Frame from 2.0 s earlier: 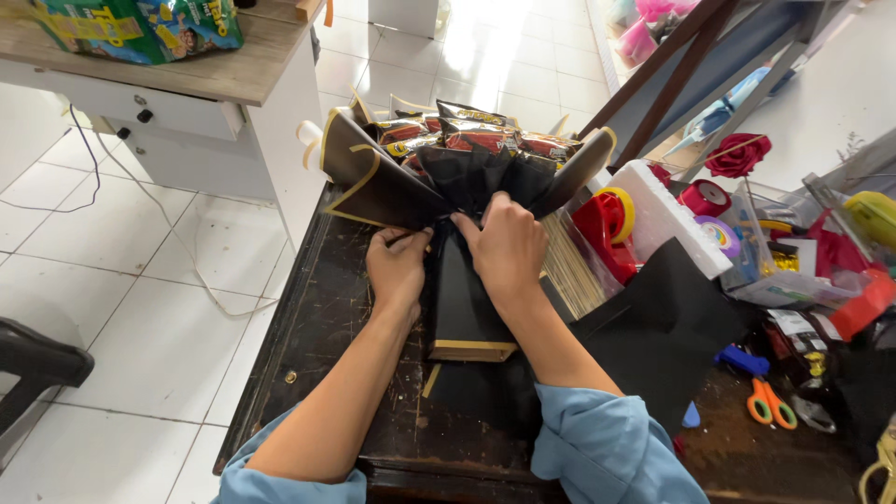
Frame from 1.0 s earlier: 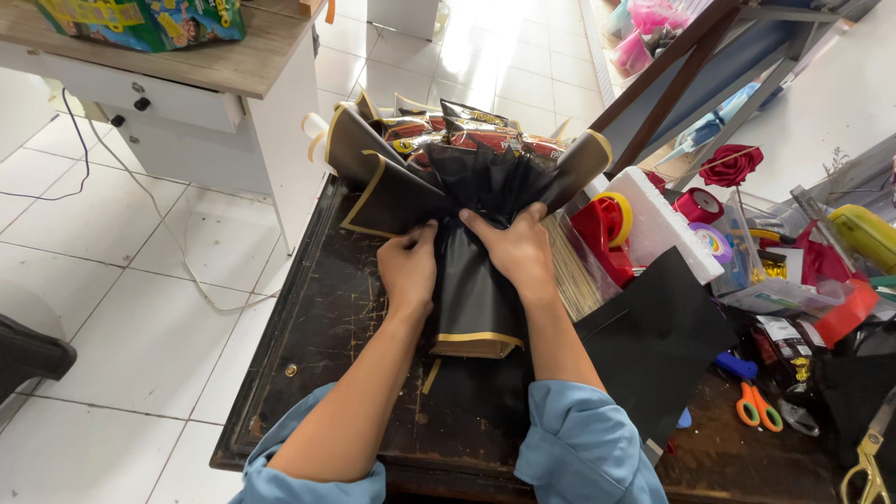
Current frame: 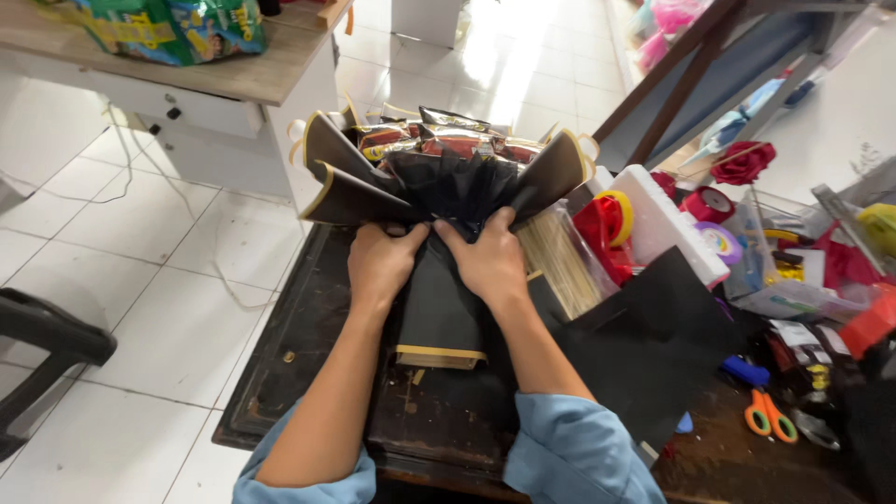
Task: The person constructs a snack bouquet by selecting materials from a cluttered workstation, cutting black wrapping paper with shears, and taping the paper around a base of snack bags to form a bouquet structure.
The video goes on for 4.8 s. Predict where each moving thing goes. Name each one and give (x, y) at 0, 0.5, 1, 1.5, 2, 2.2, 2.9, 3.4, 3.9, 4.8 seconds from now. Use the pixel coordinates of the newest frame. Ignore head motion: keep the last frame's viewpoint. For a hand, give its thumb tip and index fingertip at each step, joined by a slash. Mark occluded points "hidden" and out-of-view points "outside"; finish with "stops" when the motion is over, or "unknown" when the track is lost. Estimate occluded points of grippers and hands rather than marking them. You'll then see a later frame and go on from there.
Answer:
snack bouquet wrapped in black gold-edged paper: (448, 221) (436, 216) (437, 224) (440, 223) (463, 229) (496, 239) (506, 239) (505, 237) (507, 234) (500, 218)
left hand: (423, 227)/(409, 243) (411, 229)/(403, 242) (413, 225)/(400, 238) (420, 221)/(405, 232) (438, 231)/(419, 239) (469, 242)/(452, 251) (497, 248)/(477, 258) (477, 251)/(480, 257) (491, 241)/(476, 253) (484, 227)/(472, 236)
right hand: (439, 220)/(498, 219) (397, 232)/(396, 203) (381, 181)/(391, 175) (440, 171)/(443, 181) (471, 259)/(500, 252) (512, 263)/(534, 255) (507, 252)/(504, 248) (511, 249)/(510, 242) (509, 244)/(508, 234) (510, 231)/(513, 218)

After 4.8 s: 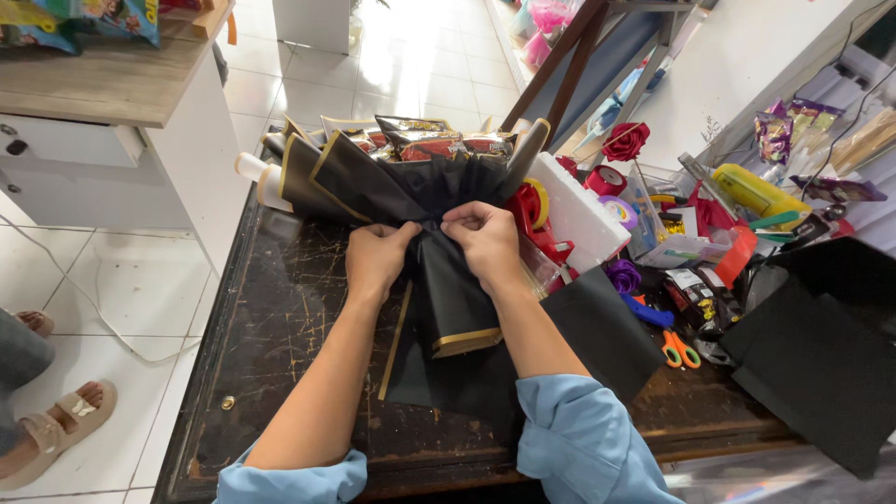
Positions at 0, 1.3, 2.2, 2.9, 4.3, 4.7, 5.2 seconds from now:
snack bouquet wrapped in black gold-edged paper: (431, 217) (428, 215) (427, 213) (432, 217) (441, 221) (450, 227) (429, 220)
right hand: (443, 228)/(443, 216) (434, 224)/(430, 221) (421, 220)/(420, 221) (436, 221)/(441, 222) (438, 234)/(448, 236) (472, 247)/(482, 246) (418, 210)/(421, 200)

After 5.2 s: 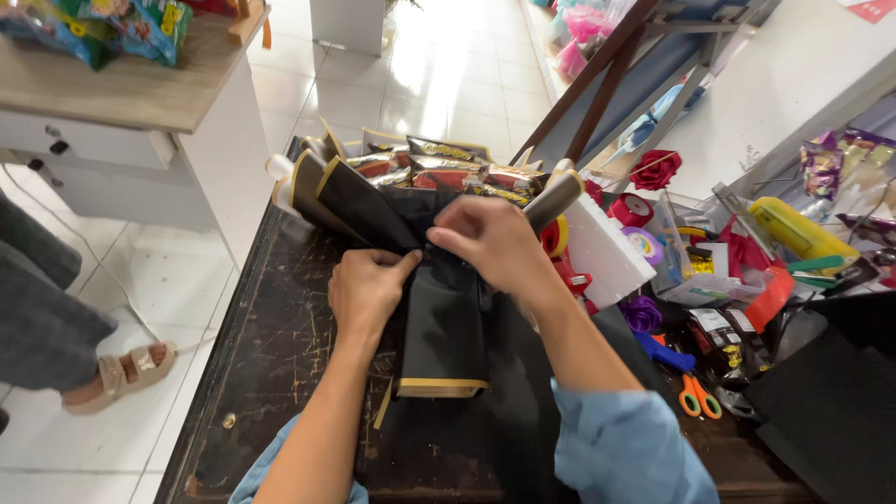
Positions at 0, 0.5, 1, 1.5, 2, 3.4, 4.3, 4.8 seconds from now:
right hand: (431, 236)/(435, 226) (342, 157)/(335, 161) (344, 149)/(351, 153) (357, 153)/(354, 171) (367, 157)/(371, 145) (589, 267)/(586, 275) (437, 249)/(436, 232) (430, 250)/(434, 232)

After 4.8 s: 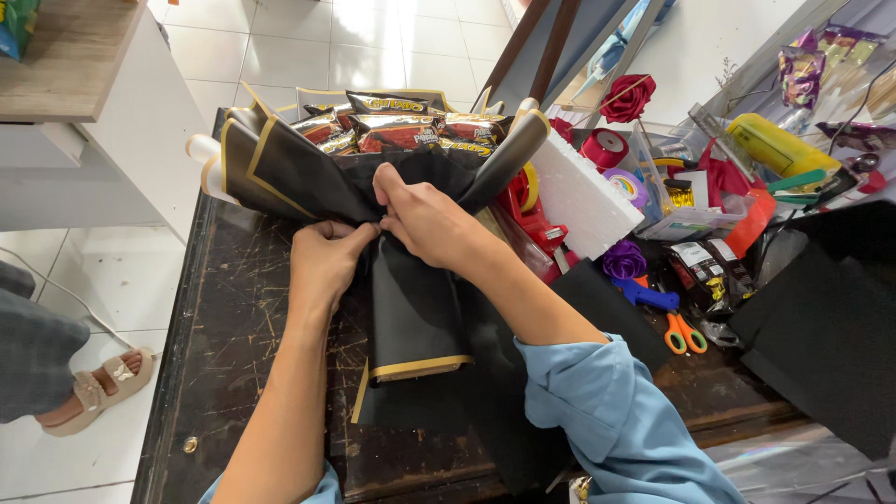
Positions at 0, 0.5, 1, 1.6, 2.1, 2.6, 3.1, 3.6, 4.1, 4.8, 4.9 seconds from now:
snack bouquet wrapped in black gold-edged paper: (398, 217) (402, 215) (400, 218) (401, 214) (401, 201) (397, 194) (377, 201) (363, 208) (365, 206) stops
left hand: (371, 229)/(362, 237) (379, 230)/(365, 239) (375, 226)/(364, 236) (358, 227)/(359, 235) (358, 211)/(356, 227) (371, 201)/(392, 217) (369, 214)/(386, 232) (378, 228)/(384, 235) (378, 232)/(383, 239) (376, 227)/(386, 230) (379, 219)/(376, 223)
right hand: (384, 222)/(384, 202) (388, 222)/(390, 194) (414, 210)/(427, 196) (421, 251)/(444, 232) (426, 249)/(446, 214) (450, 251)/(452, 210) (482, 205)/(501, 162) (462, 126)/(482, 127) (490, 52)/(473, 66) (562, 109)/(556, 119) (554, 194)/(556, 192)

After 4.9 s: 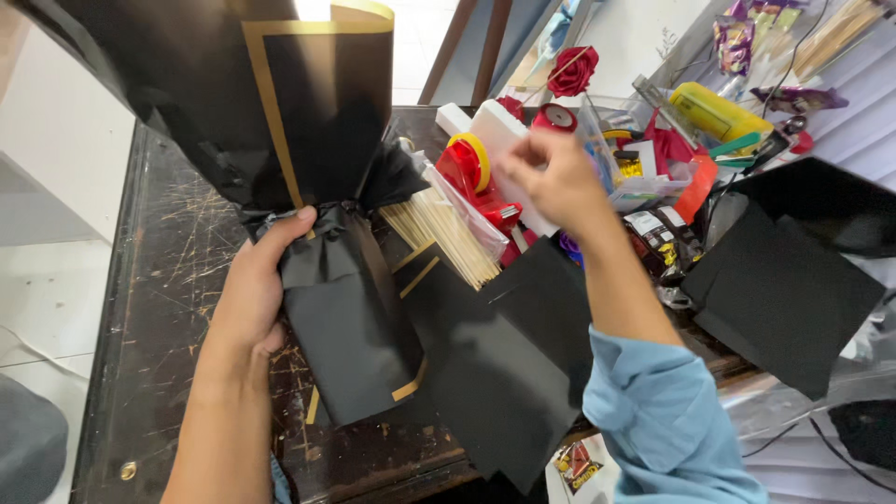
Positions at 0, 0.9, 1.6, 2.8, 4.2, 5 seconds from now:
snack bouquet wrapped in black gold-edged paper: (308, 193) (311, 188) (309, 192) (315, 190) (345, 181) (388, 131)
left hand: (316, 205)/(317, 211) (315, 200)/(300, 199) (311, 212)/(301, 206) (321, 205)/(249, 190) (156, 203)/(246, 164) outside
right hand: (501, 169)/(503, 167) (495, 211)/(486, 201) (327, 204)/(320, 206) (336, 215)/(398, 213) (386, 244)/(370, 221) (402, 232)/(416, 187)

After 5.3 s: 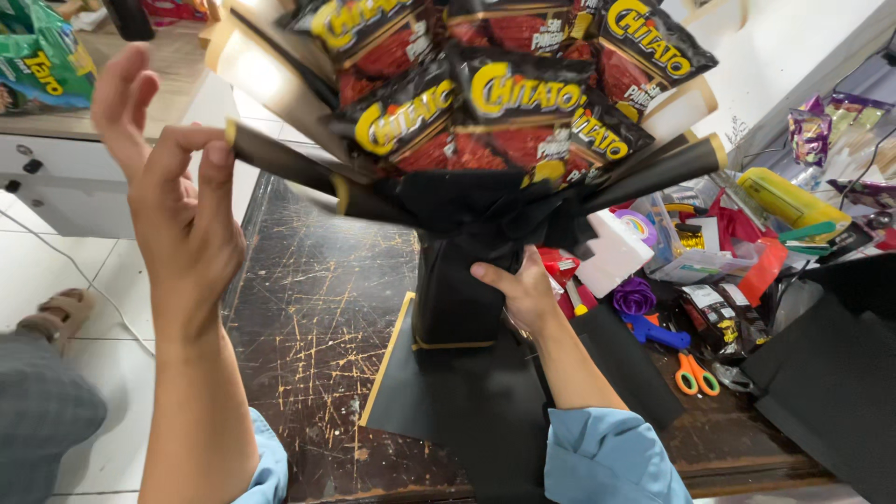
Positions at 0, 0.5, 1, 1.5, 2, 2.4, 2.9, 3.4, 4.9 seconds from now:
snack bouquet wrapped in black gold-edged paper: (469, 182) (477, 184) (461, 186) (426, 214) (413, 241) (396, 241) (402, 247) (404, 231) (404, 231)
black paper sheet with gold edge: (497, 409) (497, 409) (497, 409) (497, 409) (497, 409) (525, 393) (511, 318) (505, 362) (457, 271)
left hand: (214, 142)/(233, 154) (167, 151)/(198, 120) (226, 131)/(313, 93) (398, 227)/(408, 234) (405, 241)/(383, 257) (362, 253)/(342, 239) (391, 267)/(343, 220) (518, 484)/(534, 397) (462, 269)/(473, 259)
right hand: (476, 265)/(501, 241) (477, 264)/(493, 225) (462, 274)/(485, 233) (429, 262)/(433, 252) (520, 359)/(528, 339) (508, 367)/(520, 350) (561, 301)/(590, 259) (595, 423)/(643, 378) (495, 288)/(488, 269)

